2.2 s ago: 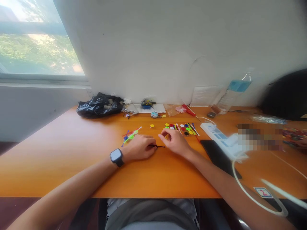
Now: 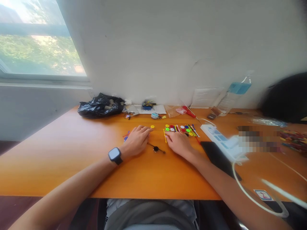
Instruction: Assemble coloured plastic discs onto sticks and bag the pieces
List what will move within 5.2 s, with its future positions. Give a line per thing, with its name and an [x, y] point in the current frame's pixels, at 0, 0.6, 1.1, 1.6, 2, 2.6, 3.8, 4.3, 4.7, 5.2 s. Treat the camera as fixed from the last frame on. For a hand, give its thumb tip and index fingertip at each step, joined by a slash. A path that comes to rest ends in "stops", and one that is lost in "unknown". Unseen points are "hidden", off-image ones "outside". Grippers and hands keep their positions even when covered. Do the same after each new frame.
yellow plastic stick: [165, 136] [161, 140] [161, 129] [159, 127] [159, 129] [158, 129] [158, 134] [159, 137] [159, 138] [159, 140]
yellow plastic disc: [152, 127] [152, 127] [152, 127] [152, 127] [152, 127] [152, 126] [152, 132] [153, 135] [155, 137] [155, 141]
left hand: [148, 135]/[155, 131] [144, 134]/[146, 130] [144, 135]/[144, 129] [144, 135]/[147, 128] [145, 135]/[146, 133] [145, 135]/[146, 132] [144, 135]/[146, 132] [149, 137]/[151, 133] [151, 139]/[154, 137] [146, 137]/[155, 136]
right hand: [168, 136]/[167, 138] [165, 137]/[164, 139] [167, 131]/[165, 132] [167, 132]/[160, 132] [166, 132]/[161, 132] [163, 132]/[155, 131] [165, 138]/[160, 142] [164, 140]/[162, 143] stops

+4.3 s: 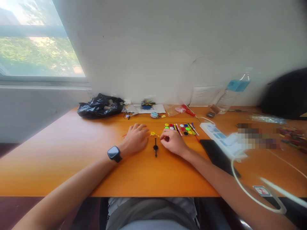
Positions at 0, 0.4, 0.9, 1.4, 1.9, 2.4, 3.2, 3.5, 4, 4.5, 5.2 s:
yellow plastic disc: [153, 134] [154, 136] [154, 139] [153, 141] [153, 141] [153, 141] [154, 141] [153, 141] [153, 142] [153, 143] hidden
left hand: [148, 136]/[150, 132] [150, 138]/[153, 136] [146, 136]/[154, 134] [151, 137]/[155, 136] [153, 139]/[156, 139] [154, 139]/[155, 139] [152, 140]/[155, 142] [152, 141]/[156, 142] [152, 141]/[155, 143] [151, 141]/[153, 144] [153, 144]/[149, 146]

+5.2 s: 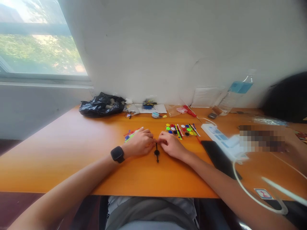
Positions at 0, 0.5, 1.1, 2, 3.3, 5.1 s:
black stick with black disc: [157, 153] [157, 153] [160, 156] [151, 154] [146, 155] [157, 143]
blue stick with blue disc: [127, 137] [127, 137] [127, 137] [127, 137] hidden [152, 148]
left hand: [155, 143]/[150, 146] [156, 143]/[153, 144] [163, 168]/[160, 160] [161, 162]/[153, 158] [143, 120]/[141, 127] [160, 129]/[162, 129]
right hand: [162, 142]/[159, 146] [161, 139]/[157, 142] [163, 136]/[160, 137] [165, 129]/[164, 134] [167, 127]/[166, 134] unknown

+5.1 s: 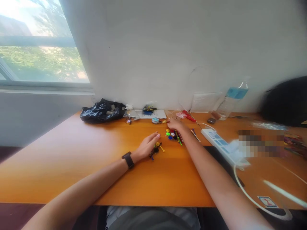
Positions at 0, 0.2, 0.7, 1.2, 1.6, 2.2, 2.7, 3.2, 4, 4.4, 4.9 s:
clear plastic bag: hidden [171, 115] [169, 103] [152, 121] [154, 121] [151, 124] [152, 123] [150, 124] [148, 123] [149, 124] [149, 127]
left hand: [160, 135]/[162, 135] [157, 134]/[161, 135] [149, 126]/[147, 123] [154, 129]/[154, 133] [155, 131]/[155, 137] [152, 129]/[151, 126] [152, 128]/[151, 126] [144, 122]/[147, 125] [140, 120]/[150, 124] [141, 121]/[151, 126] [141, 121]/[151, 129]

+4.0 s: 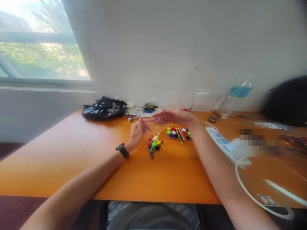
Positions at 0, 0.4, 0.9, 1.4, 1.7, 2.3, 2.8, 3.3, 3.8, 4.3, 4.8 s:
clear plastic bag: [150, 120] [150, 121] [151, 123] [151, 121] [151, 122] [147, 122] [149, 124] [143, 118] [141, 119] [142, 119] [145, 119]
red stick with red disc: [151, 140] [151, 140] [151, 140] [151, 140] [151, 140] [151, 140] [151, 140] [151, 140] [149, 143] [150, 130] [157, 118]
left hand: [142, 117]/[151, 122] [143, 118]/[153, 123] [143, 118]/[152, 126] [157, 135]/[152, 116] [148, 130]/[150, 112] [147, 129]/[143, 110] [149, 132]/[150, 116] [143, 126]/[140, 111] [141, 125]/[137, 112] [142, 125]/[138, 114] [143, 126]/[140, 115]
right hand: [161, 110]/[153, 116] [163, 110]/[150, 118] [162, 112]/[147, 125] [156, 107]/[140, 119] [150, 109]/[134, 123] [149, 109]/[138, 116] [143, 112]/[133, 123] [147, 111]/[147, 117] [152, 148]/[149, 149] [152, 129]/[148, 132] [159, 114]/[157, 114]

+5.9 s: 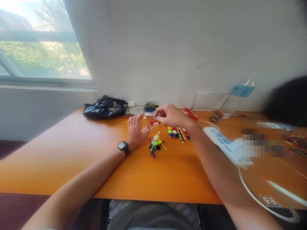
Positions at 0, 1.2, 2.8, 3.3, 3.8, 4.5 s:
clear plastic bag: [147, 122] [145, 121] [139, 119] hidden hidden [144, 119]
blue stick with blue disc: [152, 148] [152, 148] [146, 144] [161, 118] [163, 114] [165, 103]
left hand: [149, 126]/[144, 113] [149, 128]/[142, 112] [143, 125]/[138, 114] unknown
right hand: [158, 119]/[155, 120] [152, 116]/[152, 120] [144, 139]/[145, 140] [158, 112]/[159, 112] [159, 111]/[158, 112] [164, 107]/[163, 104]

